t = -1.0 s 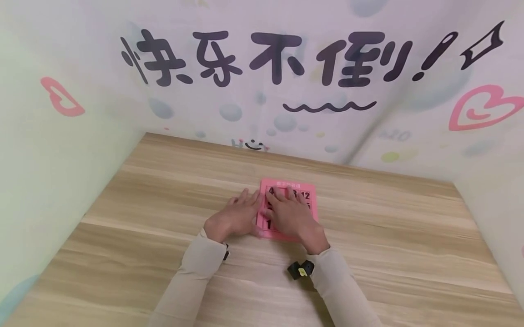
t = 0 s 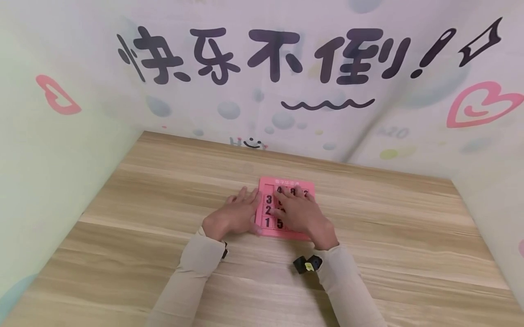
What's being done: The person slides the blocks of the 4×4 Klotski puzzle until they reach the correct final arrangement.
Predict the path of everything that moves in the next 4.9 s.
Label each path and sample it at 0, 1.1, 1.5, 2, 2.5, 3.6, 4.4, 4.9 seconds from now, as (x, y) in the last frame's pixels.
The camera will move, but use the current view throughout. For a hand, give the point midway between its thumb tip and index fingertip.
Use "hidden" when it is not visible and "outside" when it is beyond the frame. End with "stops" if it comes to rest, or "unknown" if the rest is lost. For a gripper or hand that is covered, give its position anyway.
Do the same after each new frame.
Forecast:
right hand: (271, 201) (262, 212) (262, 205) (262, 202) (267, 216) (261, 215) (263, 228) (260, 238)

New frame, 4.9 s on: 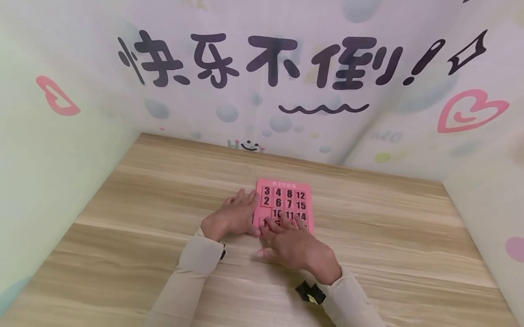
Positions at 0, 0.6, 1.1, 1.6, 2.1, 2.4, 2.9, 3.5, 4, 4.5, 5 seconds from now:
pink tile number 1: (265, 223) (266, 217) (266, 212) stops
pink tile number 5: (278, 225) hidden hidden hidden (278, 225) (275, 225) (272, 224) (268, 224) stops

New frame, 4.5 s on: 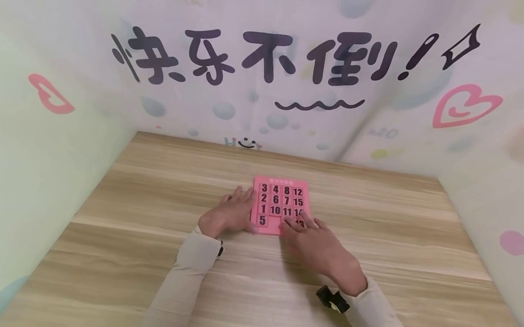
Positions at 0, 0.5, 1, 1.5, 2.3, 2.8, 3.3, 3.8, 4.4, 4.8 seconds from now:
pink tile number 9: (287, 223) (287, 223) (287, 223) (287, 223) (281, 222) (276, 221) stops
pink tile number 11: (287, 212) (287, 212) (287, 212) (287, 212) (287, 212) (287, 212) (287, 211) (287, 212) (287, 221) (287, 222)
right hand: (287, 233) (289, 233) (291, 233) (290, 232) (281, 231) (276, 230) (287, 221) (289, 221) (287, 227) (285, 228)

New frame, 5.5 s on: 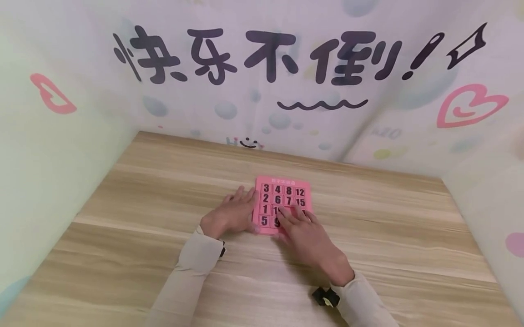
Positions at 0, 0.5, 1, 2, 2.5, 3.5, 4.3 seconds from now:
pink tile number 9: (277, 223) (277, 223) (277, 223) (278, 218) (278, 211) stops
pink tile number 10: (278, 211) (278, 211) (284, 211) (289, 212) stops
right hand: (275, 224) (275, 224) (281, 224) (274, 233) (273, 225) (277, 235) (283, 223)

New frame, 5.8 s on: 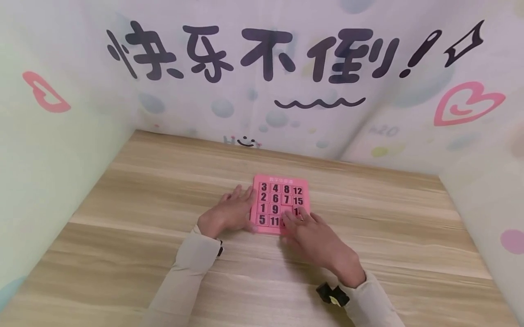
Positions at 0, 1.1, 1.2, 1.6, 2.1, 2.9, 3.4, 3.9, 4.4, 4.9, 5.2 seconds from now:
pink tile number 9: (275, 209) (282, 210) (284, 210) stops
pink tile number 11: (274, 221) (274, 221) (274, 221) (274, 221) (275, 222) (274, 221) (276, 216) (276, 210) stops
right hand: (281, 228) (277, 223) (279, 223) (284, 223) (273, 239) (272, 237) (272, 231) (273, 226) (284, 232) (281, 237) (276, 237)

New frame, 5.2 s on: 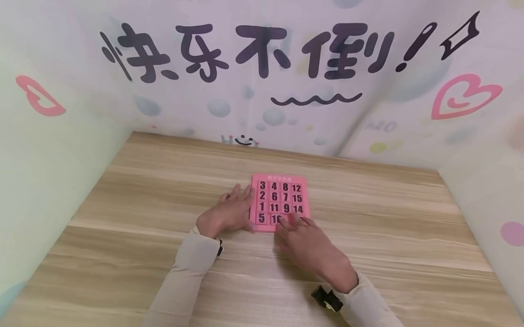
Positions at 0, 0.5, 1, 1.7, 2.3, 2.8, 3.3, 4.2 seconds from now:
pink tile number 9: (287, 208) (287, 208) (286, 209) (286, 220) hidden hidden (287, 220) (287, 220)
pink tile number 11: (274, 208) (274, 208) (274, 208) (274, 208) (274, 207) (277, 207) (285, 208) (286, 208)
right hand: (276, 235) (273, 232) (280, 221) (280, 229) (275, 219) (275, 219) (283, 219) (270, 235)

